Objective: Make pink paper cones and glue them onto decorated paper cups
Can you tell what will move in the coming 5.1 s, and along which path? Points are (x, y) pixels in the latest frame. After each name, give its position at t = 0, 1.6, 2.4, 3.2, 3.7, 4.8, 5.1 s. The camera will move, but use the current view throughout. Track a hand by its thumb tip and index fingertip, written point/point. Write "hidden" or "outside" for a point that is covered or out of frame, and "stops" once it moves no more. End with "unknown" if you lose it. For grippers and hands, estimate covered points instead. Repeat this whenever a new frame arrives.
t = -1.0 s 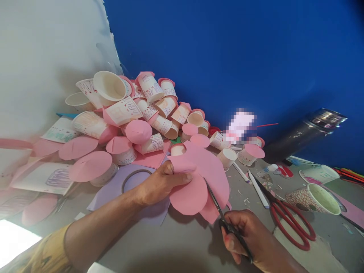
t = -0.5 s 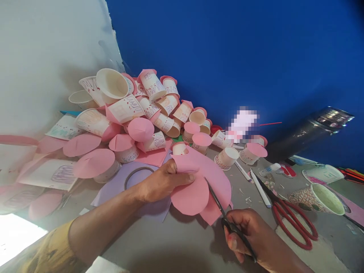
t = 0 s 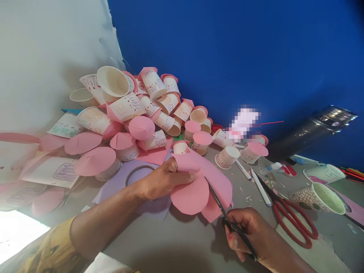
pink paper circle: (190, 193) hidden (188, 196) (185, 198) (184, 200) (182, 203) (185, 198)
pink paper sheet with curved cutouts: (216, 178) hidden (218, 174) (215, 181) (219, 182) (234, 188) (235, 184)
right hand: (224, 235)/(234, 245) (223, 241)/(232, 250) (226, 237)/(229, 247) (222, 236)/(231, 249) (219, 240)/(230, 248) (217, 248)/(231, 251) (222, 240)/(233, 248)

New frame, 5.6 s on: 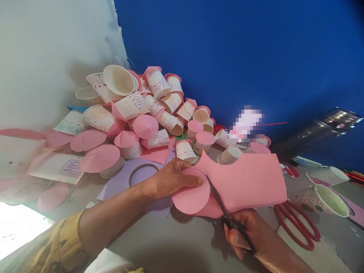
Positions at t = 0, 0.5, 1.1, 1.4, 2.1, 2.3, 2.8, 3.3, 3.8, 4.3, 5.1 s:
black-handled scissors: (226, 215) (226, 215) (225, 214) (225, 217) (224, 221) stops
pink paper circle: (191, 191) (190, 192) (188, 185) (188, 194) (186, 197) (186, 197) (185, 199) (184, 203) (187, 199) (187, 196) (186, 198)
pink paper sheet with curved cutouts: (242, 182) (241, 182) (221, 169) (222, 177) (222, 186) (222, 186) (224, 189) (224, 194) (229, 195) (229, 197) (228, 199)
left hand: (207, 183)/(195, 187) (205, 185)/(195, 188) (201, 176)/(196, 179) (203, 189)/(197, 189) (203, 195)/(194, 194) (203, 196)/(192, 194) (202, 197)/(192, 195) (202, 203)/(190, 200) (203, 194)/(195, 195) (203, 192)/(191, 193) (202, 195)/(192, 197)
right hand: (230, 233)/(238, 249) (229, 235)/(242, 252) (238, 224)/(225, 248) (233, 236)/(226, 251) (227, 240)/(228, 250) (226, 239)/(230, 251) (226, 240)/(234, 253) (222, 242)/(233, 256) (228, 238)/(235, 252) (228, 241)/(231, 251) (228, 242)/(232, 253)

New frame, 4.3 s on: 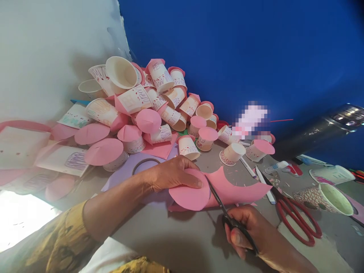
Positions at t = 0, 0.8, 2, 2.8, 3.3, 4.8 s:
black-handled scissors: (226, 215) (226, 216) (224, 220) (244, 187) (242, 200) (231, 209)
pink paper circle: (190, 190) (189, 192) (186, 199) (201, 193) (211, 220) (201, 190)
pink paper sheet with curved cutouts: (231, 192) (231, 194) (228, 200) (255, 179) (259, 199) (247, 189)
left hand: (205, 187)/(193, 187) (205, 190)/(195, 191) (200, 198)/(190, 199) (206, 194)/(212, 182) (210, 223)/(229, 200) (209, 185)/(211, 179)
right hand: (230, 234)/(232, 244) (230, 235)/(233, 246) (220, 239)/(235, 250) (234, 200)/(229, 201) (224, 216)/(228, 210) (236, 231)/(229, 234)

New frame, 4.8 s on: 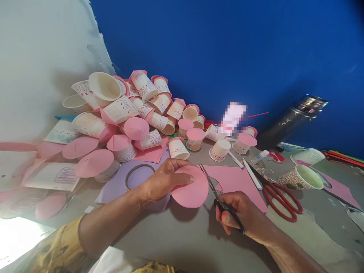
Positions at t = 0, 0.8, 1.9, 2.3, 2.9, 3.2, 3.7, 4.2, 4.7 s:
black-handled scissors: (218, 199) (220, 193) (227, 185) (225, 191) (225, 193) (224, 193) (224, 190) (229, 183) (222, 198)
pink paper circle: (190, 187) (190, 186) (204, 186) (197, 185) (196, 185) (196, 185) (197, 184) (203, 197) (196, 195)
left hand: (196, 180)/(199, 175) (196, 178)/(199, 175) (213, 173)/(208, 177) (207, 173)/(205, 174) (206, 173)/(205, 174) (205, 173)/(205, 173) (206, 173)/(204, 173) (214, 184)/(209, 189) (208, 180)/(206, 186)
right hand: (220, 216)/(220, 222) (217, 206)/(228, 219) (225, 199)/(220, 207) (229, 208)/(224, 217) (228, 208)/(228, 220) (227, 208)/(229, 220) (222, 201)/(231, 217) (222, 199)/(224, 210) (230, 213)/(229, 224)

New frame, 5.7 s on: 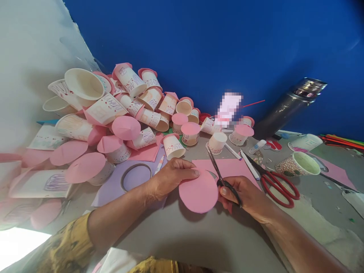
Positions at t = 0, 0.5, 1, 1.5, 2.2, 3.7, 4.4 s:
black-handled scissors: (220, 177) (212, 168) (202, 170) (226, 173) (221, 171) stops
pink paper circle: (198, 191) (218, 194) (220, 203) (208, 174) (209, 185) (212, 178) (215, 180)
left hand: (203, 174)/(199, 183) (211, 183)/(212, 186) (215, 188)/(214, 191) (205, 167)/(201, 173) (207, 173)/(206, 173) (215, 194)/(208, 158) (215, 186)/(208, 186)
right hand: (217, 190)/(225, 203) (216, 201)/(223, 201) (217, 220)/(215, 208) (233, 177)/(232, 179) (223, 188)/(215, 182) (219, 185)/(218, 186) (215, 185)/(216, 184)

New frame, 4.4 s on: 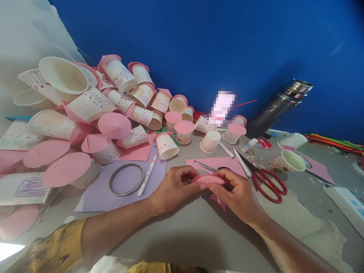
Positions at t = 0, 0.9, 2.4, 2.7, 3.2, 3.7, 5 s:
pink paper circle: (208, 180) (207, 184) (207, 189) (206, 188) (206, 188) (207, 190) (208, 187)
left hand: (208, 185)/(201, 185) (206, 184)/(197, 189) (206, 186)/(200, 192) stops
right hand: (208, 184)/(210, 183) (212, 181)/(218, 190) (211, 185)/(219, 196) (211, 185)/(218, 197) (210, 186)/(218, 197) (212, 186)/(219, 198) (214, 185)/(222, 198)

